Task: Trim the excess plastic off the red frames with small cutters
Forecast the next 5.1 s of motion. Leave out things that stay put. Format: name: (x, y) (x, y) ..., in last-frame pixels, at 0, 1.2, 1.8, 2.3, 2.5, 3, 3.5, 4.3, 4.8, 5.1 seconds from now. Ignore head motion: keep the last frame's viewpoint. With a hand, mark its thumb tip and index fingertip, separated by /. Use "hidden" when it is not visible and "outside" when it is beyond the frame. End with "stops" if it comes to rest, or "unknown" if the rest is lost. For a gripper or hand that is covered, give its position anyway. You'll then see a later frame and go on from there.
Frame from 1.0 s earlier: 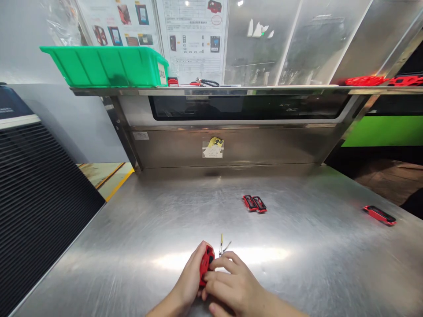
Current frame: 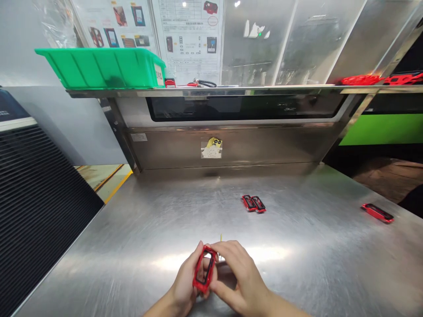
red and black plastic frame: (205, 269) (218, 263) (216, 260) (214, 262) (213, 265) (211, 261) (219, 259) (220, 266) (218, 261) (218, 263)
left hand: (204, 239)/(213, 279) (221, 291)/(220, 254) (221, 272)/(221, 254) (216, 255)/(213, 268) (213, 248)/(210, 270) (209, 246)/(208, 267) (222, 264)/(222, 263) (218, 250)/(225, 274) (216, 248)/(216, 268) (216, 249)/(217, 269)
right hand: (213, 283)/(210, 250) (219, 288)/(212, 254) (225, 275)/(222, 278) (219, 269)/(218, 281) (221, 271)/(214, 281) (215, 283)/(215, 294) (223, 251)/(226, 272) (224, 245)/(230, 268) (225, 247)/(226, 265) (222, 253)/(225, 268)

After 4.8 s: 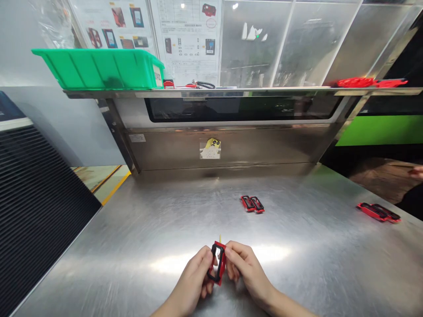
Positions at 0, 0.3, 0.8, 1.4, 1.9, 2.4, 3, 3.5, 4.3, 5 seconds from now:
red and black plastic frame: (217, 262) (217, 263) (219, 259) (219, 260) (219, 260) (209, 252) (195, 249) (190, 245) (159, 245) (159, 245)
red and black plastic frame: (247, 203) (247, 203) (247, 203) (247, 203) (247, 203) (247, 203) (248, 203) (243, 227) (219, 266) (206, 285)
left hand: (215, 249)/(215, 269) (215, 250)/(216, 270) (214, 266)/(217, 261) (211, 252)/(212, 270) (211, 251)/(211, 271) (206, 249)/(202, 262) (194, 242)/(188, 250) (191, 243)/(190, 240) (197, 236)/(201, 251) (207, 249)/(199, 274)
right hand: (224, 248)/(225, 266) (221, 253)/(224, 269) (224, 266)/(215, 259) (221, 246)/(220, 263) (221, 247)/(218, 260) (234, 226)/(229, 229) (243, 220)/(240, 207) (237, 226)/(232, 216) (230, 285)/(222, 258) (212, 304)/(221, 278)

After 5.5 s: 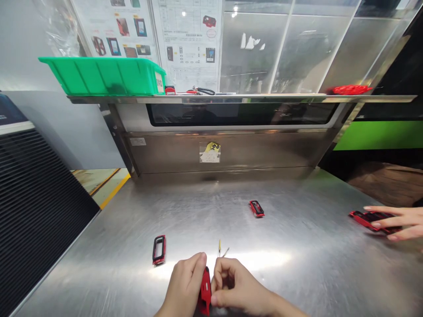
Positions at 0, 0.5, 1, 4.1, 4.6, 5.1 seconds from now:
red and black plastic frame: (206, 291) (203, 286) (204, 287) (216, 270) (215, 269) (220, 263)
left hand: (206, 254)/(200, 282) (200, 248)/(199, 276) (203, 251)/(200, 279) (215, 278)/(214, 304) unknown
right hand: (211, 312)/(221, 287) outside/(208, 296) outside/(204, 314) (225, 294)/(224, 301) (220, 297)/(224, 302) (225, 288)/(224, 293)

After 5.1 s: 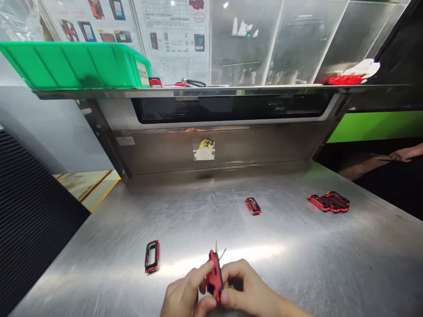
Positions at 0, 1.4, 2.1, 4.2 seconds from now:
red and black plastic frame: (215, 276) (214, 287) (212, 283) hidden
left hand: (211, 302)/(213, 265) (215, 271)/(206, 293) (215, 270)/(207, 287) unknown
right hand: (221, 302)/(221, 303) (216, 265)/(224, 292) (216, 276)/(222, 294) unknown

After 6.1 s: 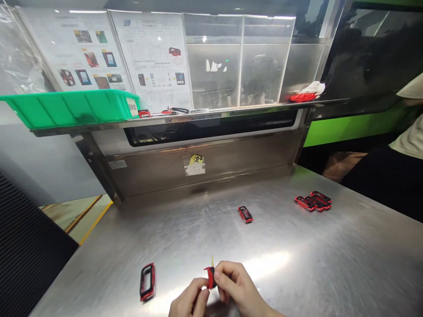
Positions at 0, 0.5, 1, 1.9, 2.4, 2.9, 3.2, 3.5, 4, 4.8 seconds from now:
red and black plastic frame: (211, 277) (210, 279) (197, 284) (198, 280) (198, 282) (202, 284) (203, 287) (204, 289) (202, 300) (201, 302)
right hand: (214, 272)/(215, 291) (213, 277)/(216, 296) (201, 297)/(203, 306) (201, 293)/(203, 299) (202, 302)/(199, 310) (201, 299)/(203, 313) (212, 277)/(214, 287) (206, 293)/(202, 291) (208, 291)/(211, 301) (206, 286)/(208, 299)

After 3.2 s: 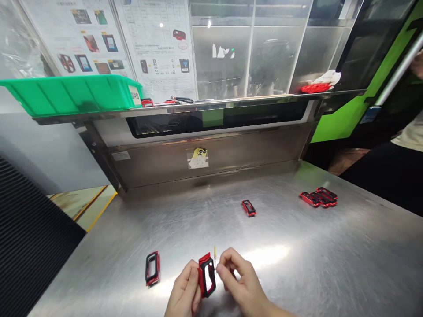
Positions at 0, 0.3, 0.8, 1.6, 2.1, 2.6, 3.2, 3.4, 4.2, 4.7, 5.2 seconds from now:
red and black plastic frame: (207, 276) (207, 278) (205, 287) (205, 289) (201, 291) (204, 280) (191, 280) (199, 290) (192, 287) (196, 288) (196, 289)
small yellow-handled cutters: (215, 255) (215, 255) (215, 255) (215, 255) (215, 255) (215, 255) (214, 267) (211, 273) (211, 272) (208, 284) (207, 287)
left hand: (197, 265)/(203, 285) (196, 264)/(204, 284) (198, 266)/(211, 279) (202, 264)/(210, 296) (200, 263)/(204, 309) (215, 286)/(209, 264) (195, 256)/(200, 282) (203, 262)/(205, 292) (194, 257)/(203, 289) (193, 262)/(196, 307) (196, 262)/(204, 297)
right hand: (215, 267)/(217, 276) (210, 281)/(205, 279) (212, 280)/(214, 289) (210, 275)/(211, 287) (208, 271)/(207, 278) (212, 260)/(215, 278) (218, 271)/(214, 270) (213, 276)/(212, 279) (212, 281)/(209, 270) (205, 304)/(203, 289) (201, 309)/(201, 297)

